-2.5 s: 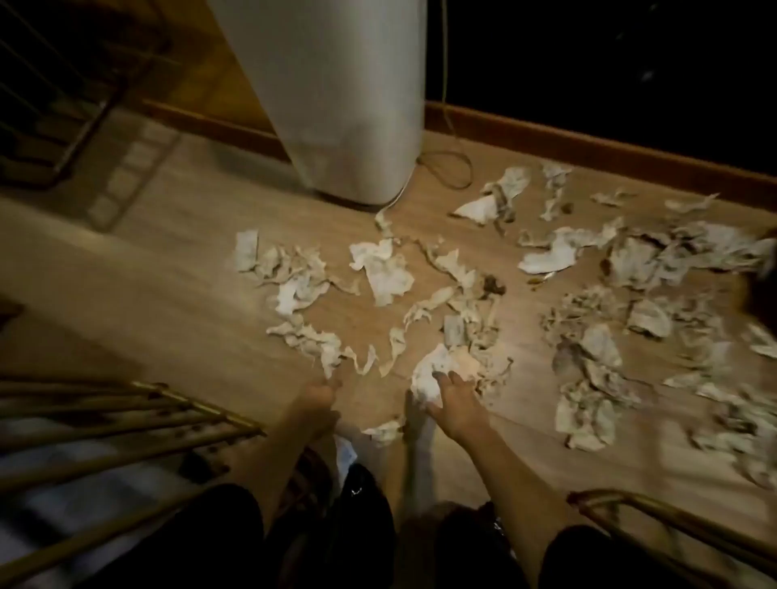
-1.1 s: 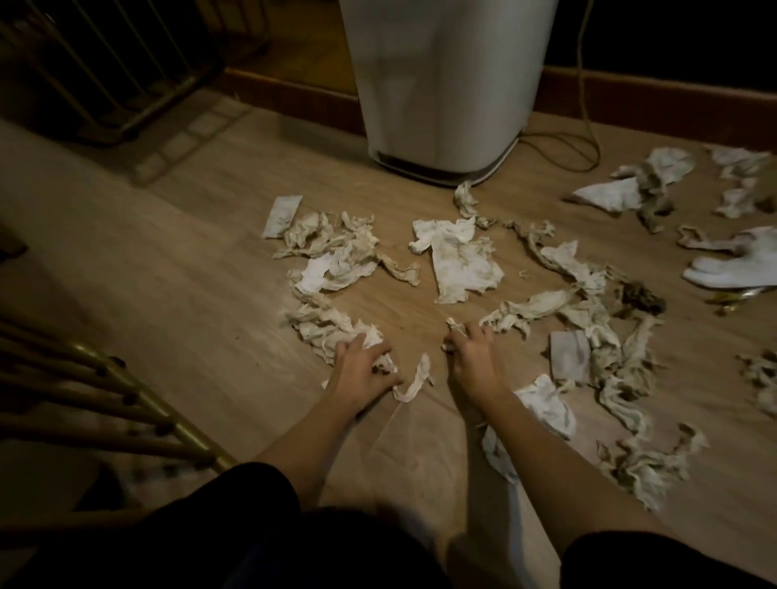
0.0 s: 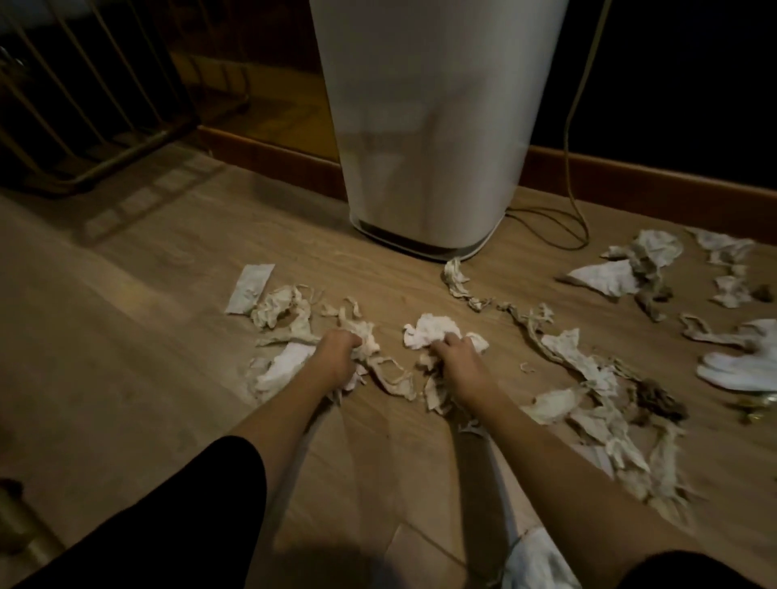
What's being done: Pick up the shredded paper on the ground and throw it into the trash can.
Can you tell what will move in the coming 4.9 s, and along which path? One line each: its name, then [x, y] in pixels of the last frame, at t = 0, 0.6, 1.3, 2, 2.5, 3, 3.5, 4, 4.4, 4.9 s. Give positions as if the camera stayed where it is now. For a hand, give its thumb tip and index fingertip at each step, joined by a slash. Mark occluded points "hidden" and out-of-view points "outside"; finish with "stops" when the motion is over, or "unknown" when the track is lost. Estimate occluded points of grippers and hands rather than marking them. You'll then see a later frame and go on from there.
bunch of shredded paper: [395, 358] [542, 400] [645, 459] outside outside hidden hidden hidden hidden hidden
left hand: [349, 358]/[355, 346] [529, 391]/[540, 385] [643, 464]/[645, 453] outside outside unknown
right hand: [446, 363]/[430, 347] [596, 459]/[604, 406] [764, 468]/[732, 436] outside unknown

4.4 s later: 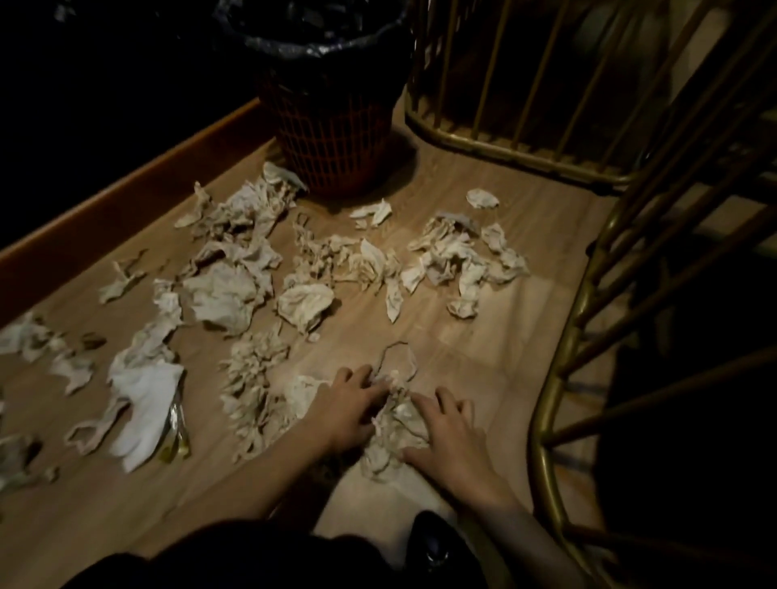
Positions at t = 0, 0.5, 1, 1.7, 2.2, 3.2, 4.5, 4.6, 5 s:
bunch of shredded paper: [391, 427] [349, 394] [306, 424] [282, 335] [355, 268] [360, 230] [325, 23] hidden hidden
left hand: [373, 426]/[394, 379] [285, 375]/[290, 364] [290, 456]/[287, 418] [269, 371]/[272, 345] [295, 310]/[307, 277] [315, 245]/[323, 215] outside [333, 27]/[337, 16] [403, 256]/[432, 223]
right hand: [399, 448]/[409, 388] [421, 351]/[405, 347] [347, 442]/[325, 428] [295, 343]/[287, 321] [416, 264]/[408, 245] [399, 238]/[378, 212] [407, 28]/[393, 19] [440, 88]/[428, 82] [471, 215]/[461, 196]

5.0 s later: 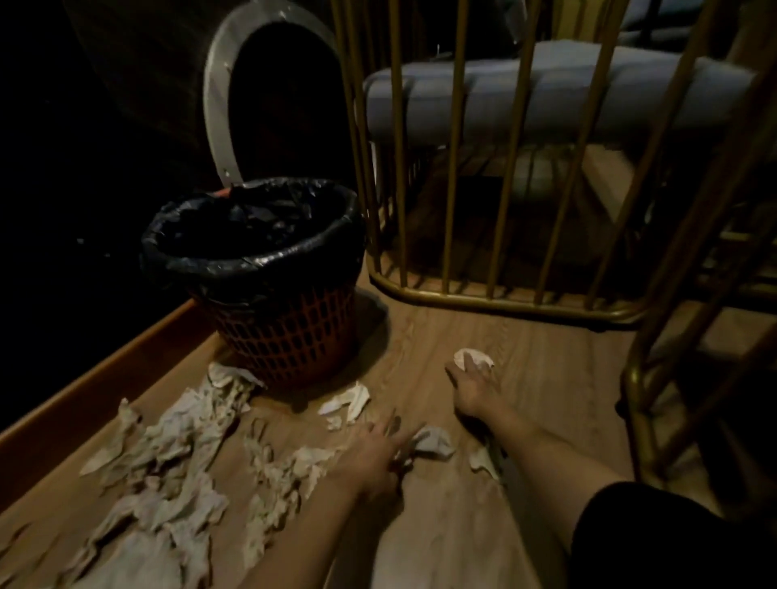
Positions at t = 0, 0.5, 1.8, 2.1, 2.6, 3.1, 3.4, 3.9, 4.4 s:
bunch of crumpled paper scraps: [140, 553] [140, 553] [174, 587] outside [156, 405] [236, 237] [194, 258] hidden hidden
left hand: [394, 471]/[424, 417] [341, 466]/[343, 464] outside/[146, 566] outside [78, 419]/[93, 391] [233, 238]/[213, 206] [144, 254]/[166, 233] outside outside
right hand: [466, 388]/[448, 363] [479, 424]/[471, 414] [274, 465]/[263, 439] [238, 540]/[232, 518] [174, 370]/[160, 365] [254, 217]/[260, 218] [201, 230]/[198, 223] outside outside

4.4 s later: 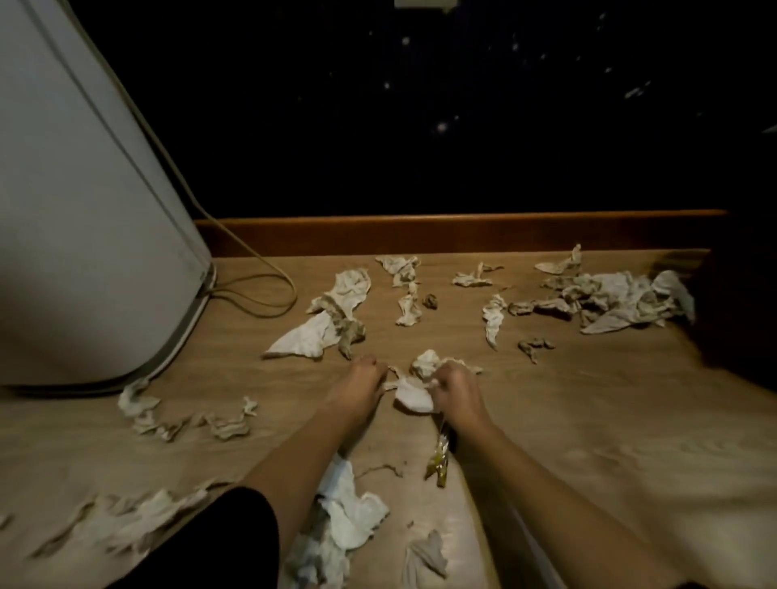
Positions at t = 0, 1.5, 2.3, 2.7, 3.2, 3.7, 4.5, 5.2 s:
bunch of white paper scraps with wrapper: [419, 386] [417, 536] outside outside outside [439, 569] [392, 459] outside
left hand: [382, 381]/[382, 382] [334, 504]/[360, 502] outside outside/[357, 576] outside [317, 587]/[333, 585] [304, 469]/[317, 457] [160, 514]/[150, 485]
right hand: [437, 386]/[432, 389] [464, 583]/[447, 561] outside outside outside outside/[445, 578] [411, 469]/[397, 458] outside

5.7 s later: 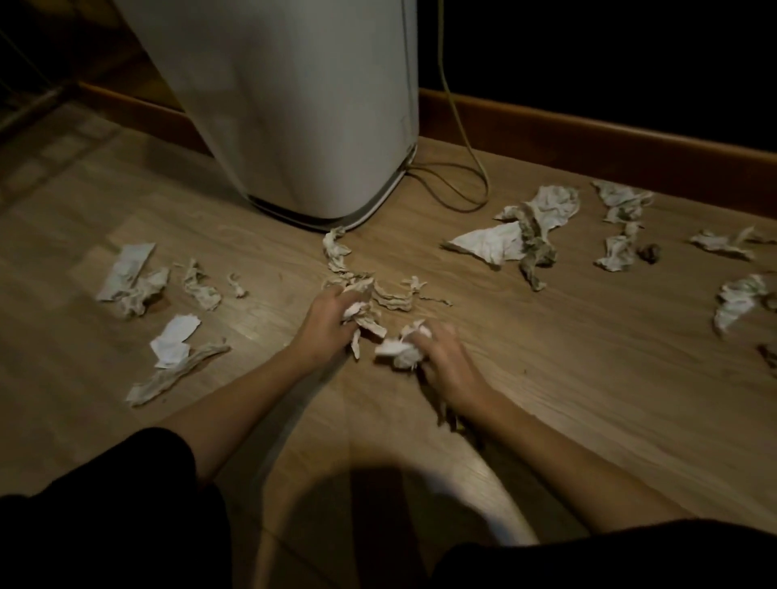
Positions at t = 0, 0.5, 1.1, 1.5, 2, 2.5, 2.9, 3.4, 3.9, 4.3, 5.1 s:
bunch of white paper scraps with wrapper: [388, 340] [416, 313] outside hidden outside hidden hidden hidden hidden hidden hidden
bunch of torn paper scraps: [134, 283] [134, 283] [134, 283] [134, 283] [134, 283] [134, 283] [134, 283] [134, 283] [155, 295] [130, 289] [124, 310]
left hand: [350, 323]/[362, 297] [402, 332]/[406, 301] [765, 259]/[766, 259] unknown
right hand: [413, 350]/[400, 331] [444, 322]/[430, 302] outside unknown

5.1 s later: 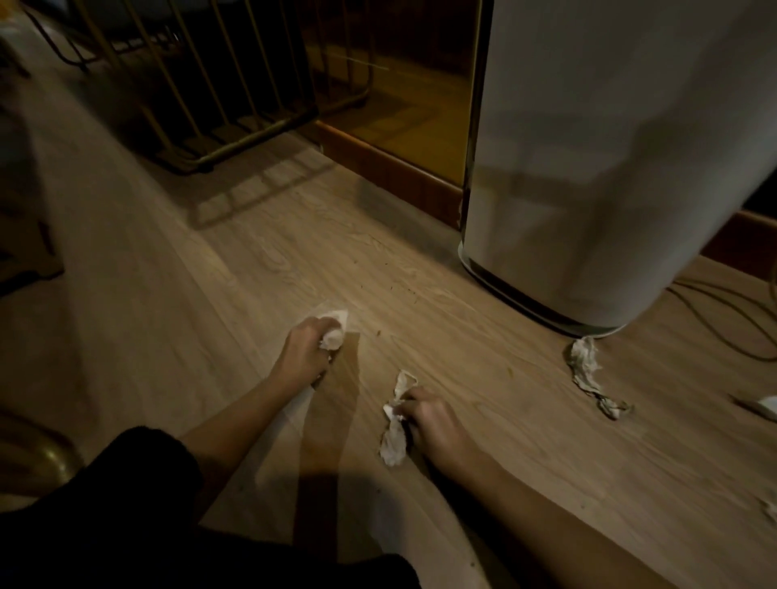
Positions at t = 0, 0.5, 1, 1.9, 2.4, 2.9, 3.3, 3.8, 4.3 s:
bunch of torn paper scraps: [370, 376] [436, 360] [627, 380] [742, 467] outside outside outside hidden hidden
left hand: [319, 353]/[332, 328] [399, 343]/[404, 347] [587, 386]/[624, 354] [646, 383]/[663, 382] outside outside outside unknown
right hand: [393, 405]/[394, 424] [462, 364]/[452, 363] [616, 424]/[616, 393] [763, 535]/[753, 509] outside outside outside unknown

